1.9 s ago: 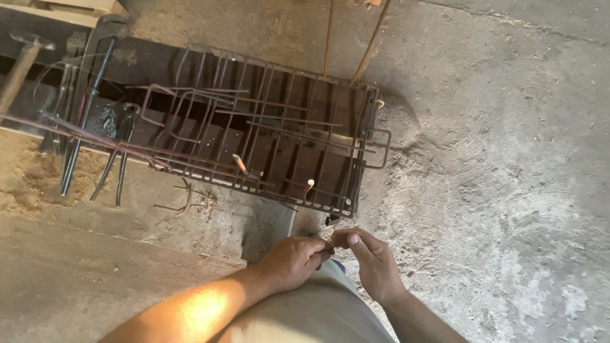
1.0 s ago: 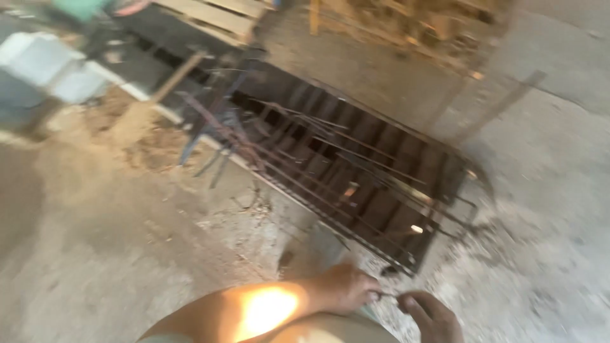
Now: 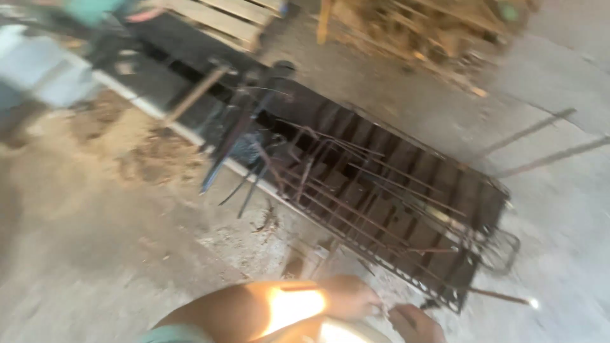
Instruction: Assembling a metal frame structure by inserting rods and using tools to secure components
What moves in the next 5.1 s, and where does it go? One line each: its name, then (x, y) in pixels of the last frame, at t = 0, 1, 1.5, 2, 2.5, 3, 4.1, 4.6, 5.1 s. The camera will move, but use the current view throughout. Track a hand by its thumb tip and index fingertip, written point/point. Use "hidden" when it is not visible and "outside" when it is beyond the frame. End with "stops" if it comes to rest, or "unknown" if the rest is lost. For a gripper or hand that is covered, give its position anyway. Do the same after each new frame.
short piece of thin tie wire: (383, 309) (409, 319) (410, 317) (416, 305) (428, 301) (429, 300) (435, 293) stops
left hand: (380, 312)/(380, 312) (404, 320)/(403, 331) (404, 326)/(404, 337) (402, 321)/(406, 327) (422, 314)/(427, 319) (430, 304)/(438, 307) (433, 296)/(435, 290) stops
right hand: (393, 310)/(392, 312) (449, 310)/(445, 300) (446, 279)/(447, 283) (465, 298)/(460, 287) (448, 288)/(441, 283) (447, 290)/(436, 265) (447, 294)/(442, 283) stops

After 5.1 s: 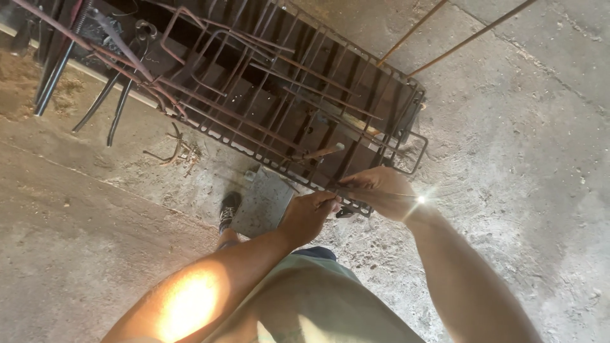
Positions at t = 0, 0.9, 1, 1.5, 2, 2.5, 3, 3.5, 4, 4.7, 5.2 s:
short piece of thin tie wire: (337, 193) (337, 193) (337, 193) (339, 201) (341, 198) (342, 196) (341, 196) (346, 193) (349, 190) (340, 181) hidden
left hand: (336, 201)/(337, 196) (334, 199)/(339, 193) (335, 199)/(339, 193) (335, 207)/(340, 204) (344, 204)/(346, 203) (341, 207)/(347, 202) (339, 210)/(338, 199) (338, 204)/(342, 198) (344, 204)/(343, 196) (334, 184)/(337, 171) (340, 179)/(334, 175)
right hand: (345, 195)/(338, 184) (343, 198)/(340, 187) (343, 196)/(340, 188) (343, 195)/(346, 195) (349, 194)/(355, 197) (348, 188)/(350, 190) (354, 186)/(348, 183) (353, 187)/(349, 183) (350, 188)/(349, 186) (349, 191)/(350, 190) (351, 189)/(345, 188)

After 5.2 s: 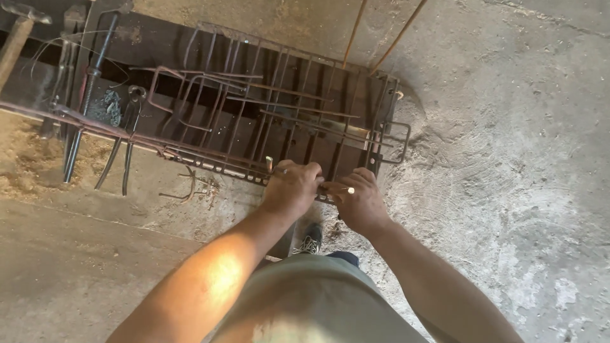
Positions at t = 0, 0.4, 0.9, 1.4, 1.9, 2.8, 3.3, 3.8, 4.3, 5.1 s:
left hand: (322, 184)/(316, 181) (316, 188)/(321, 184) (317, 189)/(322, 181) (312, 190)/(317, 178) (312, 190)/(319, 176) (306, 185)/(316, 177) (312, 183)/(319, 178) (317, 189)/(314, 191) (317, 191)/(319, 188) (314, 204)/(316, 196)
right hand: (332, 191)/(325, 191) (330, 192)/(330, 189) (324, 195)/(330, 183) (327, 199)/(328, 189) (320, 202)/(325, 189) (320, 200)/(328, 187) (318, 199)/(327, 189) (321, 201)/(334, 193) stops

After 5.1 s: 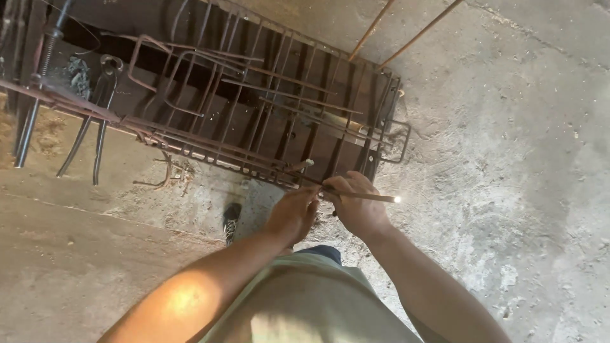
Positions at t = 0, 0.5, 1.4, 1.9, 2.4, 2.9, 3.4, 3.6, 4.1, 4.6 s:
left hand: (318, 204)/(319, 195) (328, 205)/(324, 214) (328, 182)/(332, 201) (318, 178)/(320, 195) (318, 179)/(320, 185) stops
right hand: (325, 197)/(330, 185) (324, 196)/(330, 187) (332, 197)/(331, 186) (330, 188)/(332, 182) (328, 191)/(331, 184) (328, 190)/(331, 184) (327, 182)/(331, 183) (332, 187)/(331, 186) (330, 195)/(326, 193) (338, 195)/(323, 201)

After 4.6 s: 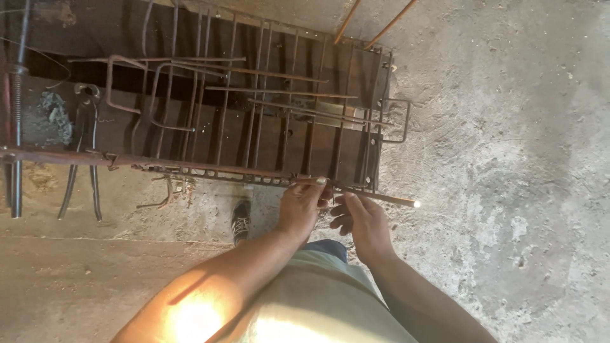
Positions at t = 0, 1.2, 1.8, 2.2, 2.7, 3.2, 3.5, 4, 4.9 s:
left hand: (324, 181)/(330, 185) (333, 179)/(335, 188) (328, 180)/(333, 186) (333, 180)/(337, 185) (330, 181)/(332, 182) (324, 181)/(330, 182) (324, 181)/(328, 185) (324, 181)/(327, 188) (322, 186)/(321, 195)
right hand: (350, 193)/(336, 200) (341, 193)/(327, 194) (338, 193)/(327, 198) (340, 191)/(332, 201) (342, 200)/(330, 202) (334, 210)/(343, 196) (334, 207)/(340, 196) (347, 200)/(339, 195) (343, 201)/(340, 194)

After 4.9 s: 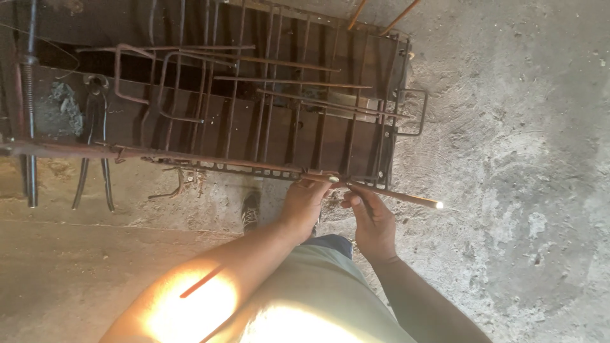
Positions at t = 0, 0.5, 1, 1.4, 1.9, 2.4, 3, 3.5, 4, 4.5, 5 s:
left hand: (332, 179)/(331, 188) (336, 175)/(339, 185) (333, 173)/(341, 176) (333, 170)/(339, 175) (340, 173)/(344, 180) (338, 174)/(343, 182) (331, 173)/(336, 181) (332, 174)/(337, 179) (331, 171)/(339, 175) (332, 170)/(339, 177) (331, 172)/(338, 181)
right hand: (355, 196)/(351, 188) (357, 194)/(353, 187) (360, 191)/(353, 186) (359, 188)/(355, 183) (355, 182)/(348, 179) (354, 182)/(350, 179) (358, 188)/(353, 185) (362, 191)/(352, 186) (360, 193)/(348, 186) (366, 191)/(351, 190) (351, 191)/(331, 201)

